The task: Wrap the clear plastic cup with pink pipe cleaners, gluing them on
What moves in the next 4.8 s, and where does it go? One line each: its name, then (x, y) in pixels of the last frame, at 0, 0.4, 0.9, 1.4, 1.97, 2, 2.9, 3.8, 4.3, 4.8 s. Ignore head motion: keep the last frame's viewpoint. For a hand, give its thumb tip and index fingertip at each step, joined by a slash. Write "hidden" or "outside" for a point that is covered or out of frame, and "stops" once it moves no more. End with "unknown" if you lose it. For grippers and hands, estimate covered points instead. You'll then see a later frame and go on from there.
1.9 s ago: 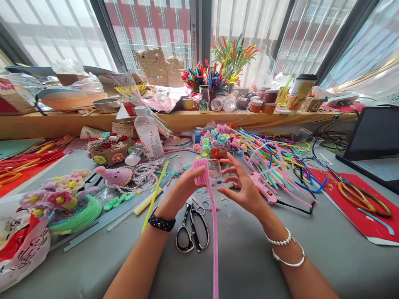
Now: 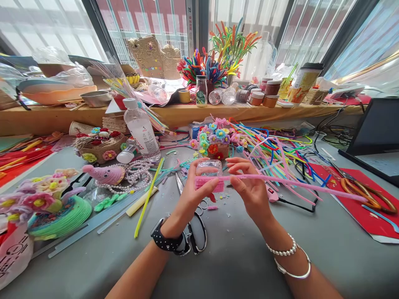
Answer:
clear plastic cup partly wrapped in pink: (209, 177) (209, 176) (166, 160) (158, 160) (154, 158) (154, 158) (157, 160) (168, 162) (178, 165) (186, 167)
long pink pipe cleaner: (281, 180) (286, 178) (204, 104) (186, 106) (186, 97) (187, 93) (190, 95) (227, 123) (239, 148) (239, 151)
large black-handled scissors: (193, 224) (193, 224) (184, 217) (185, 215) (212, 222) (212, 222) (228, 247) (215, 204) (211, 199) (213, 199)
left hand: (219, 178)/(207, 161) (219, 180)/(208, 161) (162, 154)/(165, 151) (150, 153)/(155, 150) (144, 152)/(151, 150) (144, 152)/(151, 150) (148, 152)/(154, 150) (168, 155)/(164, 150) (179, 158)/(176, 157) (186, 160)/(183, 158)
right hand: (232, 177)/(230, 173) (232, 176)/(233, 179) (183, 234)/(193, 228) (189, 228)/(189, 226) (217, 236)/(218, 238) (218, 234)/(218, 238) (236, 262)/(248, 277) (214, 239)/(216, 218) (208, 235)/(215, 214) (212, 233)/(215, 217)

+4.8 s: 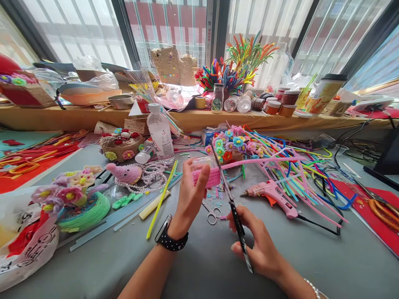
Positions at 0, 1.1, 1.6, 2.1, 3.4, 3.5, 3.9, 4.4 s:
long pink pipe cleaner: (262, 160) (263, 161) (263, 160) (270, 165) (246, 163) (256, 161) (260, 159) (254, 162)
left hand: (208, 165)/(201, 163) (209, 165)/(203, 166) (217, 170)/(205, 164) stops
right hand: (230, 244)/(231, 227) (229, 235)/(236, 231) (228, 235)/(234, 228) (227, 237)/(232, 226) (230, 235)/(237, 234) (230, 235)/(237, 234) (227, 237)/(233, 233) (229, 235)/(238, 234)

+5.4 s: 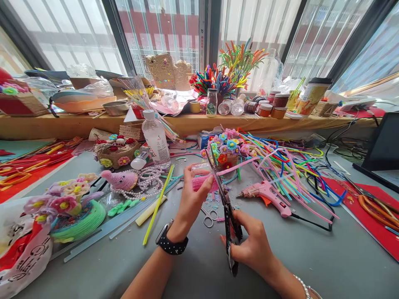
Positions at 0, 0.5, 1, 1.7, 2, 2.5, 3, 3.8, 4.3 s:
clear plastic cup partly wrapped in pink: (203, 178) (202, 175) (190, 172) (217, 191) (223, 184) (226, 190) (230, 188) stops
long pink pipe cleaner: (242, 164) (263, 166) stops
large black-handled scissors: (226, 209) (233, 204) (211, 224) (203, 233) stops
left hand: (212, 175)/(202, 170) (210, 174)/(197, 164) (199, 168)/(188, 163) (226, 194)/(214, 171) (234, 195)/(227, 181) (238, 210)/(225, 173) (238, 211)/(229, 173) (241, 217)/(235, 174) (235, 211)/(233, 178)
right hand: (224, 235)/(233, 235) (227, 223)/(230, 222) (217, 239)/(219, 240) (230, 198)/(229, 169) (226, 197)/(236, 179) (239, 186)/(243, 195) (244, 184)/(247, 197) (255, 181)/(251, 196) (246, 182)/(240, 193)

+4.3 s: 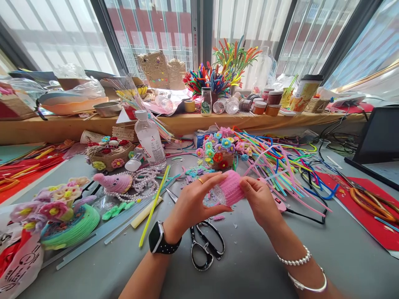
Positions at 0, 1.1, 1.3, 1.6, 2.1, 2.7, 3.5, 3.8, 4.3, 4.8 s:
clear plastic cup partly wrapped in pink: (227, 189) (226, 190) (225, 190) (215, 195) (197, 176) (192, 174) (189, 172) (189, 173) (189, 172) (195, 174)
long pink pipe cleaner: (252, 168) (252, 168) (252, 168) (252, 168) (252, 168) (252, 168) (244, 174) (251, 171) (268, 139) (255, 163)
left hand: (230, 210)/(228, 177) (231, 211)/(223, 170) (231, 209)/(221, 169) (228, 209)/(217, 175) (209, 178)/(191, 159) (204, 173)/(185, 158) (201, 171)/(182, 158) (200, 171)/(181, 157) (200, 171)/(179, 157) (197, 167)/(184, 158)
right hand: (240, 181)/(235, 191) (240, 176)/(228, 185) (240, 175)/(227, 183) (217, 194)/(221, 203) (235, 185)/(227, 184) (215, 198)/(214, 201) (218, 190)/(216, 191) (224, 184)/(220, 185) (265, 139)/(259, 138) unknown

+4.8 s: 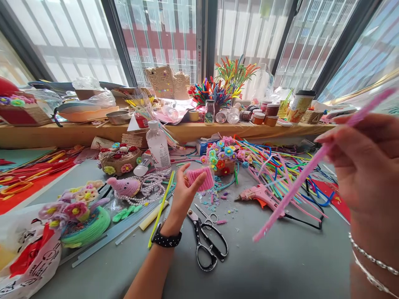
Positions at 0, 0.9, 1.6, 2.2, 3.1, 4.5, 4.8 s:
clear plastic cup partly wrapped in pink: (201, 179) (207, 183) (212, 185) (213, 186) (215, 188) (216, 187) (212, 185)
long pink pipe cleaner: (255, 170) (226, 225) (221, 231) (225, 229) (225, 233) (228, 231) (226, 228)
left hand: (204, 173)/(191, 164) (215, 180)/(205, 170) (221, 185)/(214, 174) (223, 190)/(214, 173) (228, 194)/(213, 172) (231, 195)/(216, 175) (226, 191)/(208, 170)

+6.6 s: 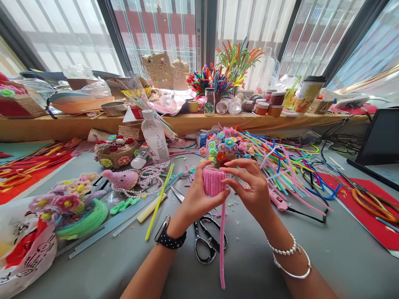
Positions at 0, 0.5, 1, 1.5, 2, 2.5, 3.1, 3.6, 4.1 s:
clear plastic cup partly wrapped in pink: (213, 180) (218, 187) (217, 191) (217, 191) (216, 190) (205, 176) (218, 175) (219, 178) (214, 172)
long pink pipe cleaner: (223, 230) (222, 238) (215, 240) (217, 238) (226, 239) (226, 183) (232, 180) (231, 179) (227, 167)
left hand: (228, 190)/(213, 163) (233, 203)/(220, 165) (232, 206)/(222, 171) (231, 209)/(223, 172) (229, 196)/(224, 174) (215, 174)/(199, 161) (208, 171)/(203, 165) (215, 180)/(213, 174) (209, 172)/(206, 170)
right hand: (225, 178)/(220, 171) (228, 185)/(230, 189) (227, 183)/(228, 191) (226, 181)/(227, 191) (223, 181)/(223, 190) (212, 193)/(217, 166) (215, 186)/(220, 161) (216, 187)/(220, 163) (226, 178)/(226, 170)

